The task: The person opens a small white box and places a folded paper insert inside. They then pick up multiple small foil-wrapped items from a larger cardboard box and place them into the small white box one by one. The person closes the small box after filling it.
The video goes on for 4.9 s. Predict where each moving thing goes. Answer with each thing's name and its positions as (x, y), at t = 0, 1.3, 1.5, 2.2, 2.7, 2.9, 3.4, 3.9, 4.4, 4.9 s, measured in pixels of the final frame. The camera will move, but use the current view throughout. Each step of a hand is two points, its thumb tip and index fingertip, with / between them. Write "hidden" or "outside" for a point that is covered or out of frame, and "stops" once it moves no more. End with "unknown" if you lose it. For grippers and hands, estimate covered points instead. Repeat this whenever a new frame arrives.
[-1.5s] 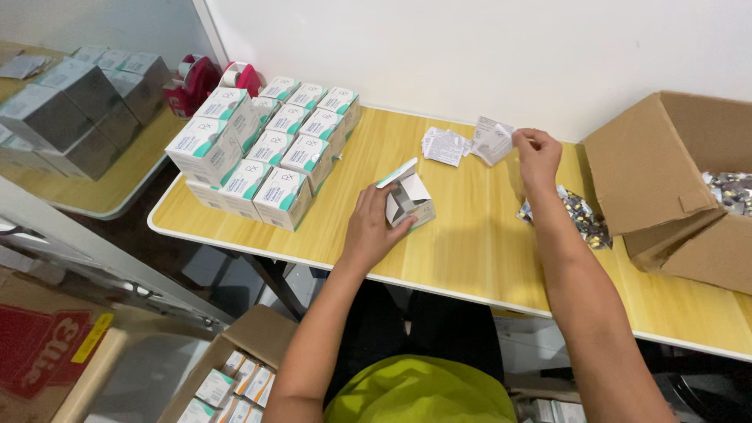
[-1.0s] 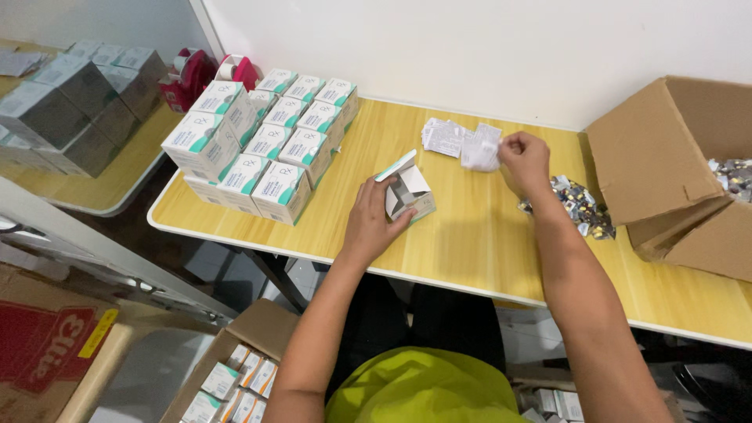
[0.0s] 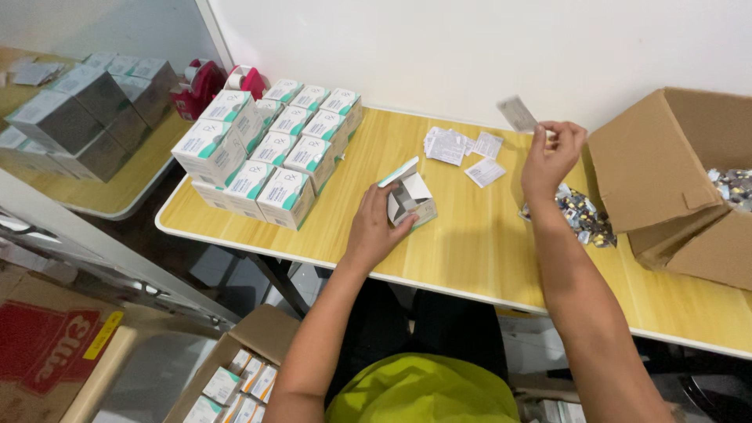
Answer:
small white and teal box: (410, 199) (416, 200) (416, 199) (418, 202) (419, 202) (416, 203) (416, 198) (422, 191) (421, 190) (429, 180)
folded paper insert: (517, 114) (417, 206) (416, 206) (415, 210) (416, 209) (415, 209) (411, 207) hidden hidden hidden
left hand: (414, 217)/(395, 185) (420, 223)/(397, 205) (420, 222)/(394, 204) (422, 224)/(398, 203) (423, 224)/(399, 200) (422, 224)/(398, 194) (420, 227)/(400, 185) (414, 215)/(393, 185) (425, 224)/(396, 179) (715, 244)/(747, 186)
right hand: (539, 128)/(540, 129) (429, 179)/(432, 173) (426, 185)/(431, 181) (423, 196)/(432, 191) (426, 195)/(430, 186) (427, 198)/(423, 192) (441, 225)/(427, 227) (460, 198)/(437, 177) (458, 220)/(438, 173) outside

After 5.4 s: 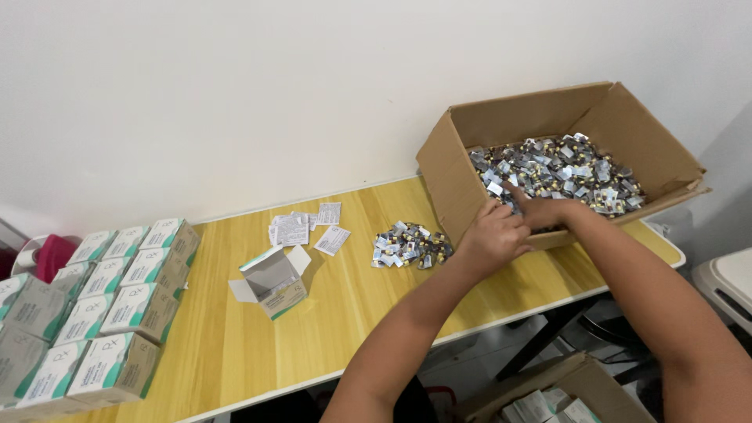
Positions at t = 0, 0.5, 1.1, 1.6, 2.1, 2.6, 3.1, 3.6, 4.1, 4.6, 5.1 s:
large brown cardboard box: (557, 168) (558, 171) (551, 179) (527, 188) stops
handful of foil-wrapped items: hidden hidden (519, 171) (482, 136) (363, 254) (371, 264) (385, 265) hidden hidden hidden hidden
left hand: (528, 253)/(523, 237) (528, 251)/(524, 236) (525, 236)/(516, 214) (389, 229)/(382, 215) (326, 239)/(347, 225) (328, 238)/(357, 228) (327, 238)/(361, 231) (331, 237)/(360, 230) (332, 235)/(360, 229) (485, 237)/(463, 193) (512, 254)/(505, 233)
right hand: (511, 233)/(500, 182) (502, 232)/(478, 205) (505, 182)/(502, 176) (467, 139)/(466, 127) (363, 267)/(348, 253) (375, 288)/(357, 261) (383, 237)/(380, 238) (360, 243)/(367, 238) (460, 270)/(465, 266) (609, 248)/(629, 221) (516, 232)/(498, 206)

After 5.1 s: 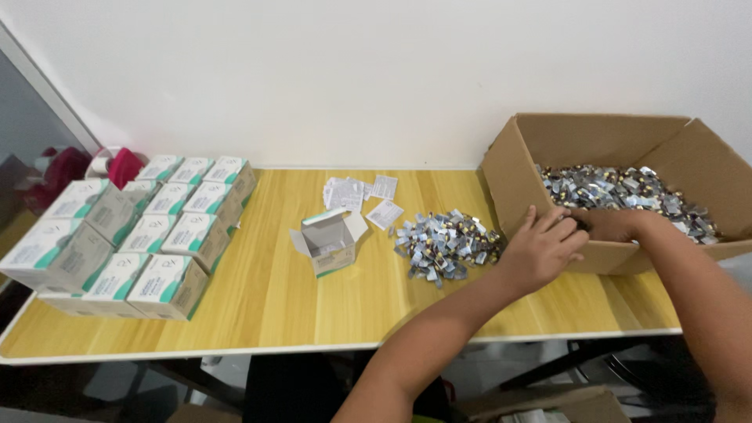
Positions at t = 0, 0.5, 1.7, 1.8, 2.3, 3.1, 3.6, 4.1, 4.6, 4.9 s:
folded paper insert: (384, 214) (384, 214) (384, 214) (384, 214) (382, 211) (366, 207) stops
large brown cardboard box: (620, 196) (605, 210) (522, 236) stops
pile of foil-wrapped items: (447, 244) (447, 244) (452, 244) (451, 249) (431, 263) (423, 273) (422, 282) (398, 275) stops
handful of foil-wrapped items: hidden (580, 176) (454, 234) hidden hidden hidden hidden hidden hidden hidden
left hand: (585, 259)/(583, 236) (543, 234)/(540, 203) (431, 236)/(420, 217) (437, 243)/(424, 221) (413, 223)/(400, 216) (411, 223)/(411, 222) (418, 229)/(405, 216) (435, 319)/(420, 265) (386, 302)/(383, 295) (378, 306)/(376, 293)
right hand: (573, 243)/(557, 214) (560, 165)/(559, 171) (469, 204)/(465, 198) (462, 209)/(459, 200) (429, 226)/(422, 217) (422, 231)/(415, 222) (431, 225)/(421, 224) (414, 263)/(408, 238) (427, 241)/(425, 233) (362, 241)/(361, 233)

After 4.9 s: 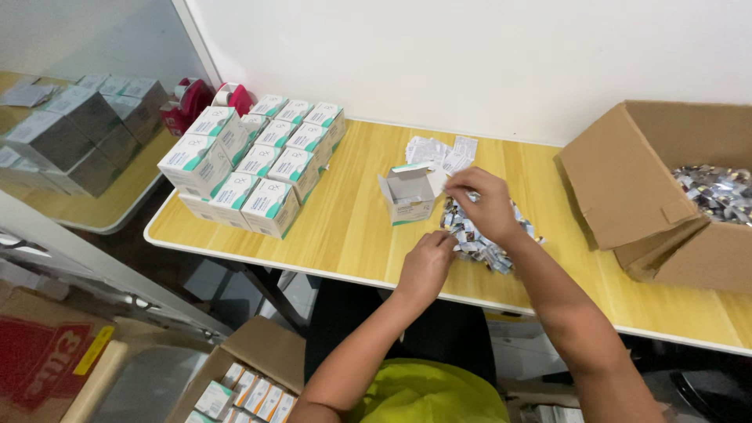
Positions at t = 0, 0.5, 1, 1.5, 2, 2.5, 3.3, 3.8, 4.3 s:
left hand: (454, 255)/(455, 243) (429, 264)/(424, 247) (401, 199)/(403, 185) (413, 243)/(415, 238) (428, 254)/(425, 242) (415, 204)/(411, 191) (426, 218)/(424, 200) (453, 254)/(453, 244) (466, 256)/(464, 252)
right hand: (450, 193)/(450, 185) (451, 241)/(451, 231) (440, 200)/(441, 192) (434, 233)/(436, 226) (426, 191)/(425, 183) (450, 254)/(449, 244) (470, 235)/(462, 221) (467, 220)/(469, 222) (481, 240)/(483, 239)

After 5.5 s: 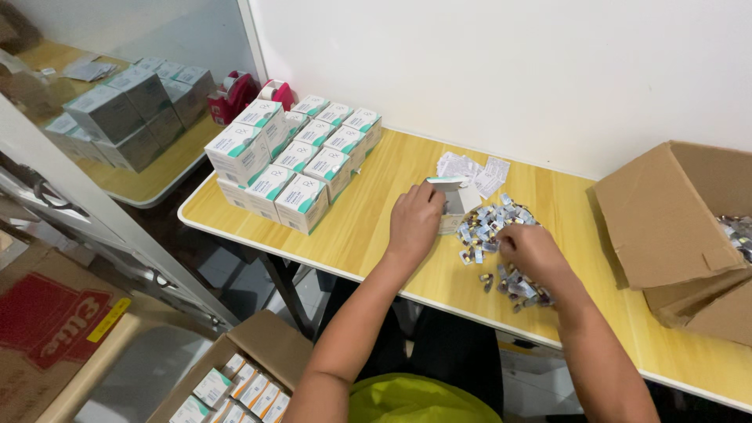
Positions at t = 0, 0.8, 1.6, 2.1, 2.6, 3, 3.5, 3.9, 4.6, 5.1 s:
left hand: (437, 207)/(437, 205) (467, 264)/(469, 257) (448, 211)/(445, 195) (452, 205)/(433, 187) (459, 215)/(443, 191) (461, 212)/(441, 188) (473, 262)/(473, 251) (474, 254)/(470, 249) (466, 253)/(461, 251) (455, 221)/(459, 206)
right hand: (503, 243)/(501, 239) (491, 253)/(489, 247) (487, 201)/(488, 192) (461, 217)/(460, 195) (486, 215)/(480, 203) (483, 241)/(473, 236) (494, 223)/(490, 219) (485, 189)/(483, 182) (482, 230)/(480, 223) (470, 242)/(472, 236)

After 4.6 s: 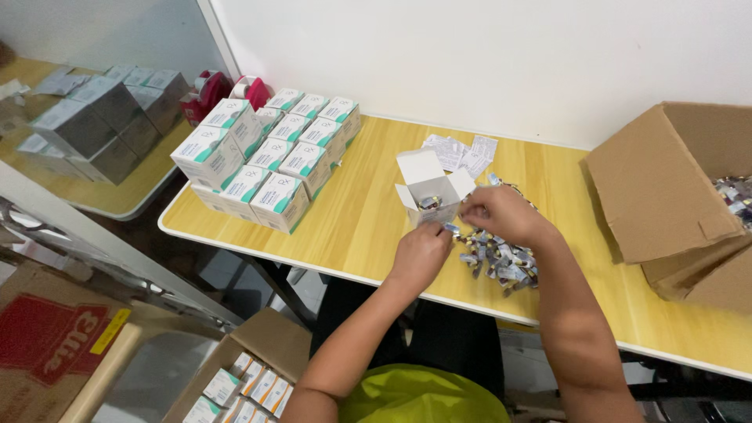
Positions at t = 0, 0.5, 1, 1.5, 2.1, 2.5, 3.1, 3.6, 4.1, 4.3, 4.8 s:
left hand: (450, 242)/(444, 241) (434, 211)/(437, 195) (450, 235)/(451, 225) (441, 219)/(441, 207) (461, 264)/(458, 258) (442, 212)/(437, 205) (437, 211)/(439, 198) (463, 250)/(456, 250) (455, 225)/(447, 209) (484, 281)/(476, 263) (457, 250)/(454, 243)
right hand: (464, 218)/(462, 211) (454, 230)/(455, 224) (460, 204)/(461, 192) (470, 239)/(472, 239) (462, 235)/(456, 231) (461, 241)/(459, 240) (462, 189)/(463, 180) (463, 227)/(461, 223) (485, 249)/(483, 240) (486, 258)/(484, 246) (471, 189)/(476, 185)

